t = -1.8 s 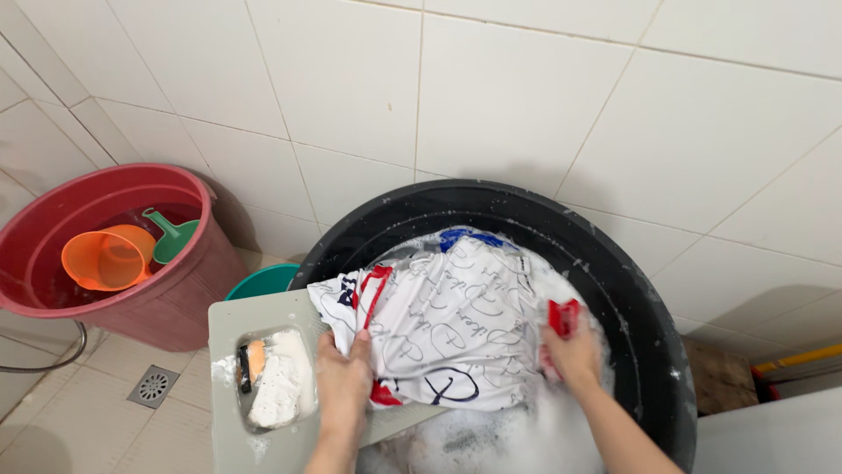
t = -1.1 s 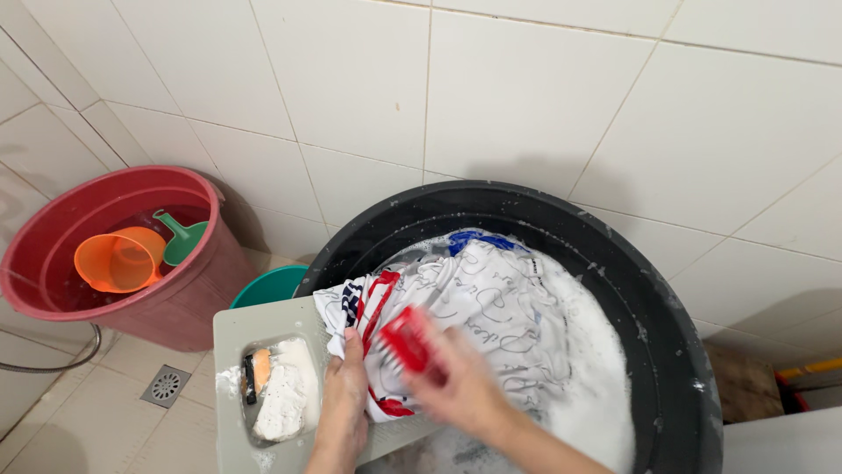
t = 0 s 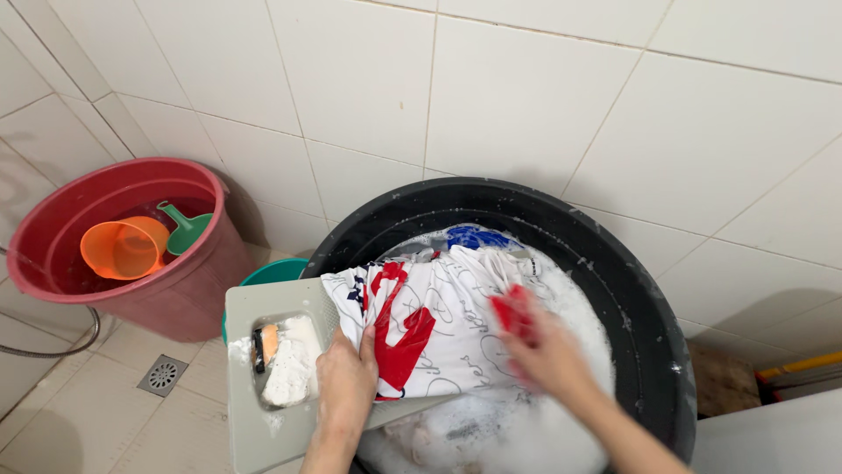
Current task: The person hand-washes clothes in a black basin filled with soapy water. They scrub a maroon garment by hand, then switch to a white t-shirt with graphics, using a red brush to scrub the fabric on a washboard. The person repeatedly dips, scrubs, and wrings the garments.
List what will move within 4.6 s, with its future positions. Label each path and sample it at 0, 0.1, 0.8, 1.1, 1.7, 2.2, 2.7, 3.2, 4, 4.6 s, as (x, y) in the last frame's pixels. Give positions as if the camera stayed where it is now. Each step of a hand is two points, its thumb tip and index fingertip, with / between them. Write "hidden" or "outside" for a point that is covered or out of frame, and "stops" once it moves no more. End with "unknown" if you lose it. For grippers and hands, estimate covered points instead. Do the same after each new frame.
white printed jersey: (434, 323) (443, 305) (437, 316) (455, 305) (441, 321) (445, 323) (449, 318) (470, 315) (499, 265) (556, 156)
red scrub brush: (514, 320) (437, 319) (478, 282) (416, 292) (517, 307) (491, 268) (540, 298) (425, 315) (630, 369) (630, 369)
left hand: (368, 327)/(354, 331) (366, 323)/(350, 331) (362, 321)/(350, 332) (365, 323)/(352, 330) (376, 316)/(361, 335) (375, 320)/(362, 327) (373, 314)/(365, 321) (369, 319)/(357, 323) (474, 203)/(514, 215) outside
right hand: (497, 338)/(509, 299) (435, 355)/(446, 297) (472, 311)/(487, 270) (413, 359)/(424, 295) (511, 325)/(524, 287) (485, 299)/(495, 260) (532, 319)/(555, 282) (419, 369)/(427, 305) (505, 345)/(537, 300) (697, 202)/(706, 171)

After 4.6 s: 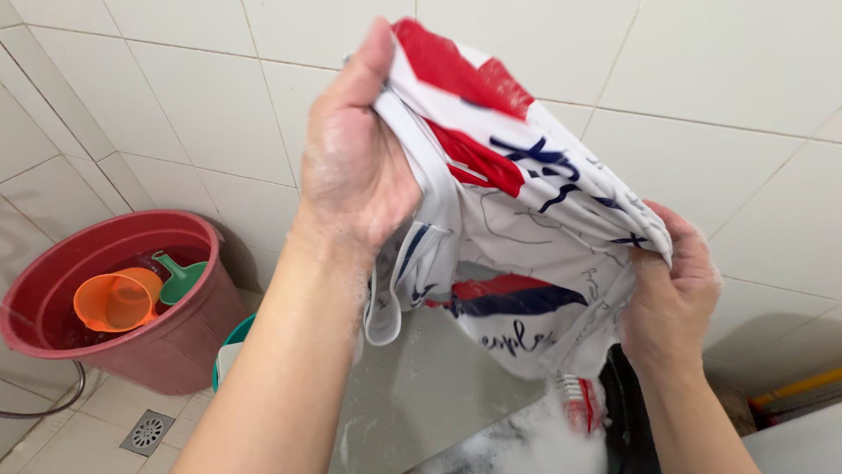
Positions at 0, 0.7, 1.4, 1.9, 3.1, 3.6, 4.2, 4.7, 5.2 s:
white printed jersey: (507, 211) (425, 322) (403, 344) (477, 276) (443, 350) (450, 357) (492, 313) (485, 342) (451, 392)
left hand: (366, 39)/(428, 53) (367, 240)/(391, 249) (439, 333)/(460, 360) (303, 246)/(391, 227) (441, 328)/(442, 344) (445, 397)/(429, 358) (459, 296)/(455, 292) (274, 265)/(338, 253) (431, 369)/(423, 373)
right hand: (636, 242)/(641, 215) (468, 362)/(474, 344) (460, 354)/(473, 373) (622, 178)/(599, 190) (440, 347)/(451, 366) (473, 392)/(494, 371) (567, 282)/(548, 288) (764, 216)/(694, 216) (508, 323)/(493, 310)

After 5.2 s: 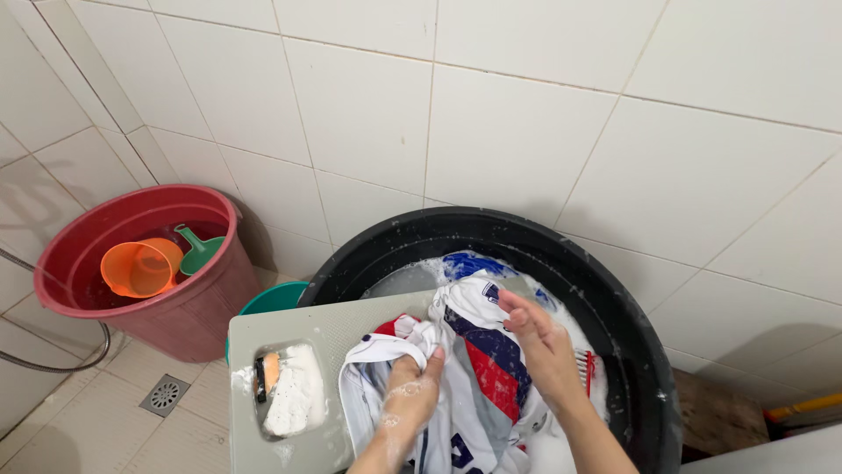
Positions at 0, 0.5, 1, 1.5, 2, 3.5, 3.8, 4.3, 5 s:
white printed jersey: (454, 375) (435, 356) (443, 378) (435, 375) (444, 369) (486, 361) (536, 231) (484, 349) (464, 337)
left hand: (436, 351)/(427, 355) (470, 352)/(476, 355) (428, 287)/(444, 310) (434, 313)/(446, 346) (476, 379)/(440, 378) (530, 300)/(513, 295) (529, 89)/(533, 104) (473, 354)/(469, 341) (481, 272)/(476, 277)
right hand: (518, 311)/(503, 297) (528, 312)/(508, 303) (444, 385)/(479, 356) (447, 368)/(457, 385) (510, 331)/(523, 300) (571, 301)/(549, 291) (571, 352)/(547, 340) (526, 339)/(514, 338) (500, 368)/(502, 361)

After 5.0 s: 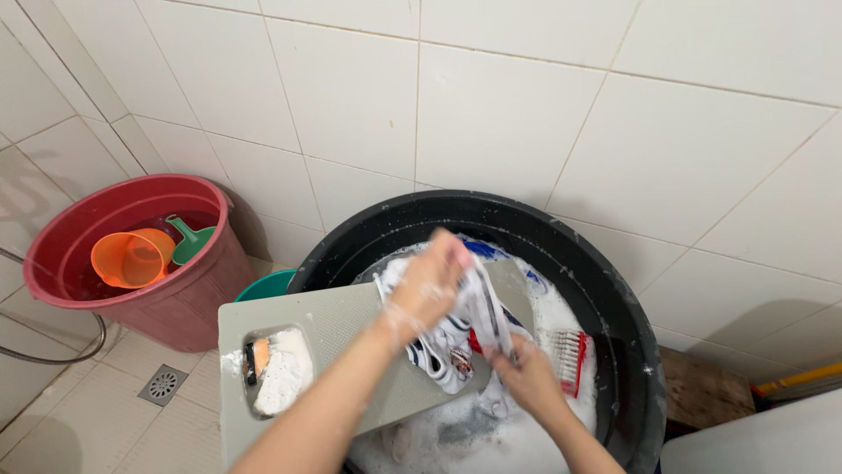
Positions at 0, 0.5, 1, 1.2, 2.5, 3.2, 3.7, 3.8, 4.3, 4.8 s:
white printed jersey: (450, 323) (460, 301) (425, 305) (443, 244) (440, 321) (450, 177) (426, 322) (420, 327) (410, 324) (397, 328)
red scrub brush: (570, 361) (570, 361) (570, 361) (570, 361) (570, 361) (570, 361) (570, 361) (570, 361) (511, 312) (437, 343)
left hand: (463, 257)/(459, 262) (380, 231)/(356, 233) (428, 325)/(435, 300) (398, 239)/(408, 219) (454, 344)/(450, 336) (337, 99)/(347, 97) (344, 323)/(343, 320) (342, 331)/(335, 333) (329, 346)/(318, 354) (322, 360)/(310, 370)
right hand: (488, 352)/(491, 345) (559, 274)/(538, 280) (470, 340)/(478, 320) (476, 243)/(490, 225) (542, 289)/(523, 293) (605, 132)/(572, 122) (572, 280)/(573, 267) (565, 310)/(583, 294) (503, 323)/(521, 298) (443, 371)/(471, 306)

